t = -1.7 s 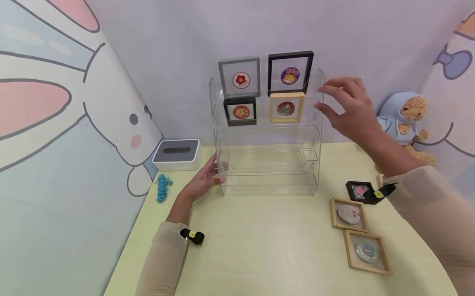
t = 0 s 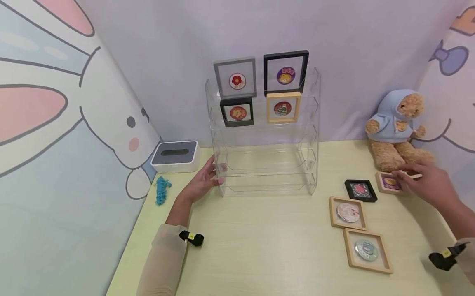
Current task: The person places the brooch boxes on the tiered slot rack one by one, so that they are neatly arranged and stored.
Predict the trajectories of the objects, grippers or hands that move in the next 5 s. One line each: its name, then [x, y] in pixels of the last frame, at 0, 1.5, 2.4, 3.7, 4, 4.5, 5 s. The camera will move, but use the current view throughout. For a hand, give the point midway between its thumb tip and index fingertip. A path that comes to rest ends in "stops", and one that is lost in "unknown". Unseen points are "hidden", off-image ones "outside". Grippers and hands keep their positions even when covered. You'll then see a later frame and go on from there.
small pink box with purple brooch: [391, 183] [391, 183] [390, 179] [329, 142] [297, 137] [256, 133] [241, 141]
right hand: [407, 174] [407, 178] [404, 173] [340, 134] [304, 129] [257, 128] [241, 136]

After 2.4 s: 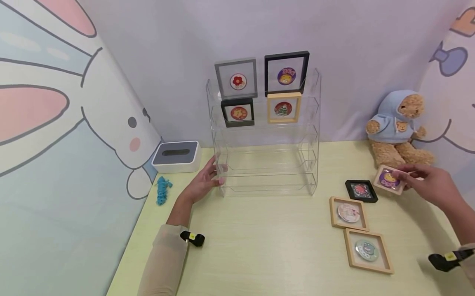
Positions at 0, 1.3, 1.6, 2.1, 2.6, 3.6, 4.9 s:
small pink box with purple brooch: [390, 179] [330, 143] [297, 137] [257, 133] [242, 141] stops
right hand: [404, 173] [341, 134] [304, 129] [258, 128] [242, 136] [296, 143] [366, 182]

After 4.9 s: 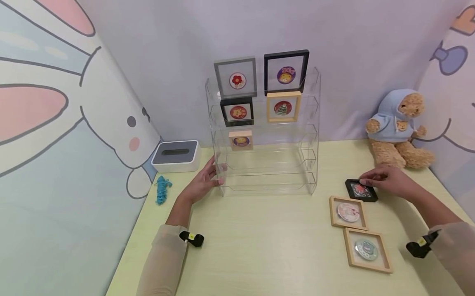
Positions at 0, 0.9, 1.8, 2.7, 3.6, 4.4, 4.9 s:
small black box with red brooch: [361, 190] [362, 183] [356, 164] [307, 135] [278, 136] stops
right hand: [366, 181] [370, 177] [369, 157] [316, 127] [283, 130] [289, 132] [332, 136]

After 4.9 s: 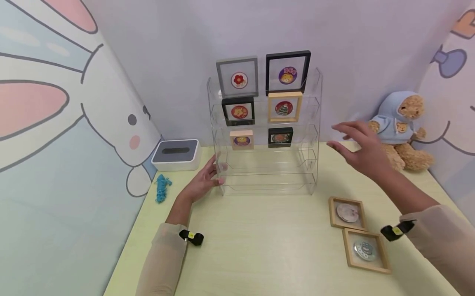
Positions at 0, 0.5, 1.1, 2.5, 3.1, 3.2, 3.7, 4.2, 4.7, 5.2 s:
wooden box with pink-white brooch: [347, 213] [347, 213] [348, 213] [351, 207] [347, 185] [345, 180] [315, 161] [269, 158] [250, 161] [243, 161]
right hand: [333, 136] [358, 180] [358, 204] [359, 197] [360, 175] [358, 171] [324, 151] [275, 151] [253, 157] [247, 159]

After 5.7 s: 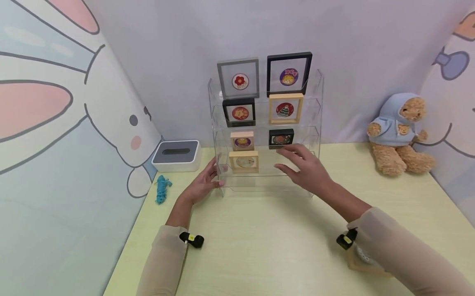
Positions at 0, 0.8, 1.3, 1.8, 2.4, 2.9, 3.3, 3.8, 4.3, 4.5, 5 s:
wooden box with blue-green brooch: [364, 258] [364, 258] [364, 258] [374, 257] [374, 246] [372, 237] [363, 216] [344, 174] [302, 154] [291, 152] [280, 158]
right hand: [277, 160] [354, 194] [375, 233] [377, 244] [378, 235] [379, 225] [373, 207] [356, 169] [313, 148] [301, 146] [288, 155]

